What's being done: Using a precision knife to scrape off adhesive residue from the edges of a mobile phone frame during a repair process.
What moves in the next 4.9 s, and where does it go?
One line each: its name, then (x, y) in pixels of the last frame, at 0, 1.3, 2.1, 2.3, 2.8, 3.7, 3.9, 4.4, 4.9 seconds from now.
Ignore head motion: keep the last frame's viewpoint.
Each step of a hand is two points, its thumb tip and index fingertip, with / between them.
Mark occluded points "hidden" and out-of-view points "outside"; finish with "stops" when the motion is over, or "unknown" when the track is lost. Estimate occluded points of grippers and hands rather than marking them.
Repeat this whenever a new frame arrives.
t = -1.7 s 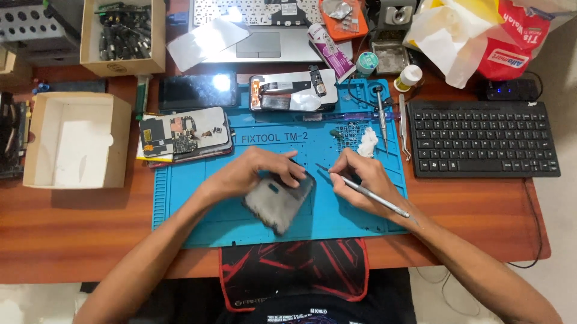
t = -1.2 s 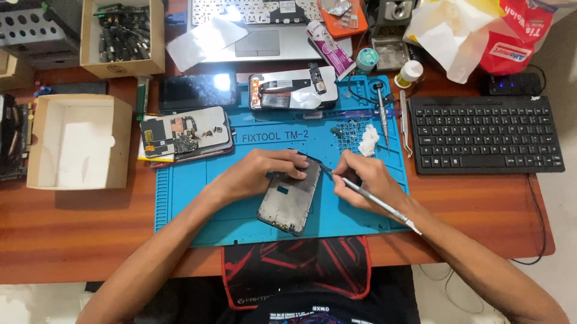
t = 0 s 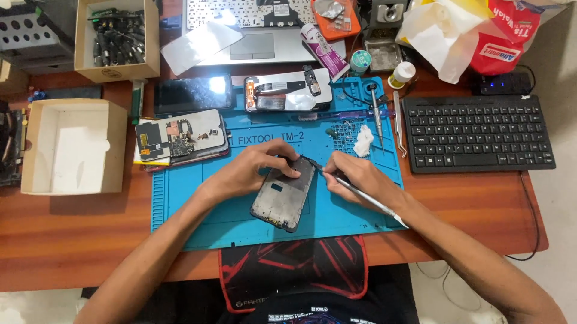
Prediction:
gray phone frame with black edges: (284, 193) (279, 188) (274, 183) stops
silver precision knife: (362, 195) (360, 182) (360, 187) (361, 188) (364, 187) (363, 186) (362, 187) (360, 187) (356, 184)
left hand: (288, 179)/(295, 177) (284, 175)/(295, 174) stops
right hand: (324, 175)/(330, 177) (325, 166)/(325, 161) (326, 170)/(328, 172) (324, 173)/(331, 173) (327, 171)/(331, 173) (325, 171)/(331, 174) (325, 170)/(332, 173) (323, 172)/(330, 175) (319, 167)/(326, 172)

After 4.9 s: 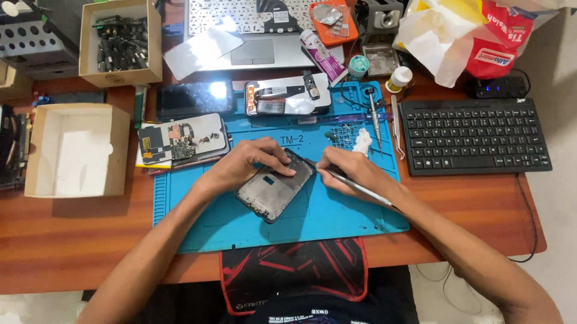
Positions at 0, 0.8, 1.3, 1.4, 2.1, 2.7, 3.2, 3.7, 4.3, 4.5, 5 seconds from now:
gray phone frame with black edges: (275, 186) (276, 187) (283, 195) (284, 197) (294, 204) (291, 203) (289, 203) (279, 192) stops
silver precision knife: (354, 185) (355, 187) (348, 176) (342, 179) (351, 179) (345, 185) (349, 184) (362, 185) (358, 186) (362, 186) (363, 181)
left hand: (282, 174)/(293, 171) (283, 175)/(292, 172) (284, 173)/(294, 180) (286, 174)/(294, 184) (294, 186)/(295, 191) (289, 179)/(293, 189) (285, 179)/(296, 189) (281, 175)/(293, 179) (283, 178)/(294, 177) stops
right hand: (319, 169)/(326, 174) (320, 172)/(325, 172) (315, 158)/(314, 155) (311, 160)/(310, 151) (321, 152)/(327, 160) (314, 168)/(313, 164) (319, 168)/(316, 166) (330, 174)/(328, 171) (327, 174)/(327, 174) (329, 176)/(331, 176) (329, 175)/(329, 172)

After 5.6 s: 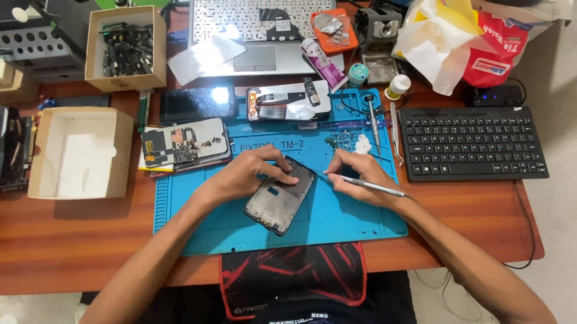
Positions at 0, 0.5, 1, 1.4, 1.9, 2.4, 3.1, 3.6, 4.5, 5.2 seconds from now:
gray phone frame with black edges: (280, 196) (281, 196) (285, 200) (285, 200) (285, 200) (285, 200) (286, 201) (286, 203) (287, 203) (311, 193)
silver precision knife: (364, 184) (363, 189) (363, 196) (366, 200) (365, 201) (362, 202) (360, 201) (294, 117) (268, 75) (357, 173)
left hand: (283, 184)/(293, 181) (283, 182)/(295, 181) (285, 184)/(296, 183) (286, 187)/(296, 185) (286, 187)/(298, 182) (287, 189)/(296, 185) (287, 191)/(298, 187) (285, 191)/(296, 188) (282, 191)/(302, 185) (297, 185)/(298, 182)
right hand: (329, 174)/(330, 174) (327, 178)/(329, 176) (330, 182)/(330, 181) (331, 183)/(332, 182) (328, 183)/(331, 186) (322, 183)/(326, 186) (326, 183)/(330, 184) (266, 116)/(280, 106) (244, 75)/(266, 65) (324, 163)/(319, 148)

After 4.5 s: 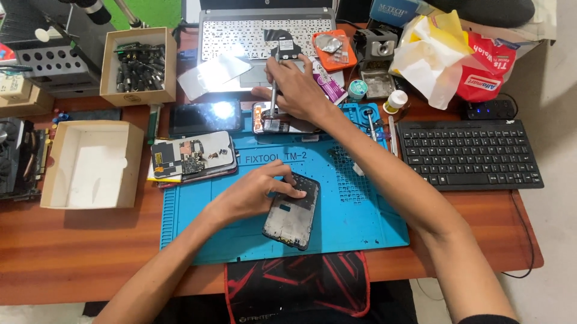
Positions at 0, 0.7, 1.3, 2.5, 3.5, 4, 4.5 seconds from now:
gray phone frame with black edges: (292, 212) (315, 202) (306, 188) stops
silver precision knife: (274, 90) (360, 182) (358, 201) (370, 199) (371, 200) (371, 193) (374, 198)
left hand: (287, 200)/(306, 194) (302, 195)/(303, 191) (290, 189)/(290, 185) stops
right hand: (252, 90)/(271, 81) (328, 173)/(323, 158) (330, 190)/(326, 186) (336, 185)/(334, 184) (337, 188)/(337, 186) (336, 179)/(338, 178) (337, 186)/(340, 186)

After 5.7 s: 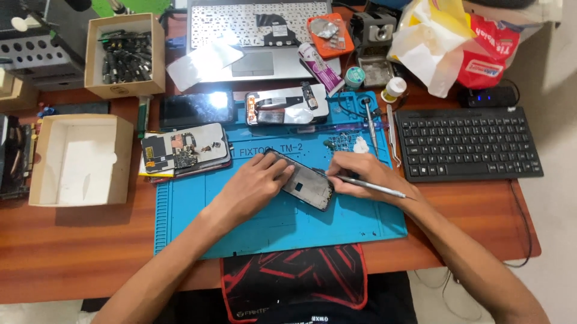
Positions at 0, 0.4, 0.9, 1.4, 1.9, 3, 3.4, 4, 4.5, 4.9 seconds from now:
gray phone frame with black edges: (301, 181) (301, 181) (301, 182) (301, 181) (304, 181) (311, 189) (312, 190) (311, 192) (309, 180) (310, 168)
silver precision knife: (366, 184) (356, 183) (347, 184) (343, 186) (346, 186) (345, 186) (354, 175) (345, 180) (360, 172) (370, 168)
left hand: (286, 181)/(282, 179) (286, 182)/(284, 178) (285, 181)/(283, 178) (292, 180)/(287, 179) (293, 180)/(289, 178) (298, 187)/(299, 179) (293, 188)/(310, 173) (285, 194)/(308, 165) (280, 177)/(301, 149) (280, 174)/(287, 131)
right hand: (327, 178)/(333, 178) (322, 172)/(326, 175) (314, 176)/(316, 174) (318, 179)/(318, 176) (321, 174)/(327, 179) (319, 174)/(318, 171) (326, 160)/(322, 165) (318, 178)/(329, 179) (324, 168)/(345, 171) (331, 163)/(354, 162)

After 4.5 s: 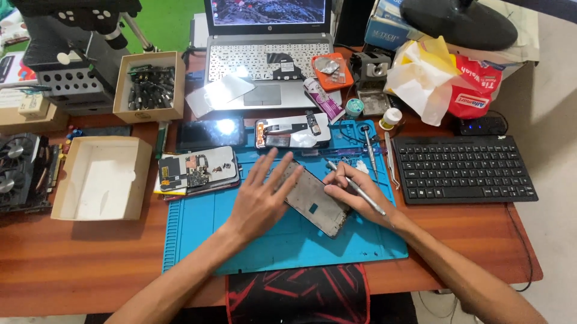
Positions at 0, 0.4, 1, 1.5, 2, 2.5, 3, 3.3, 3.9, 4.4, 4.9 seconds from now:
gray phone frame with black edges: (312, 198) (313, 187) (304, 203) (301, 201) (299, 200) (300, 205) (301, 204) (300, 204) (285, 196) (286, 200) (286, 202)
silver precision knife: (359, 191) (369, 187) (348, 201) (339, 201) (349, 196) (348, 211) (346, 212) (349, 204) (332, 209) stops
left hand: (285, 196)/(305, 169) (285, 192)/(291, 152) (299, 192)/(302, 182) (296, 189)/(297, 179) (295, 190)/(297, 175) (298, 195)/(300, 160) (296, 193)/(298, 160) (296, 192)/(299, 156) (282, 177)/(282, 141) (284, 182)/(289, 145) (290, 183)/(292, 149)
right hand: (326, 187)/(344, 189) (332, 182)/(353, 181) (326, 187)/(326, 184) (328, 191)/(320, 184) (329, 181)/(320, 176) (324, 194)/(324, 194) (324, 198)/(328, 198) (327, 189)/(323, 188) (333, 195)/(321, 194) (346, 163)/(337, 152) (343, 164)/(337, 158)

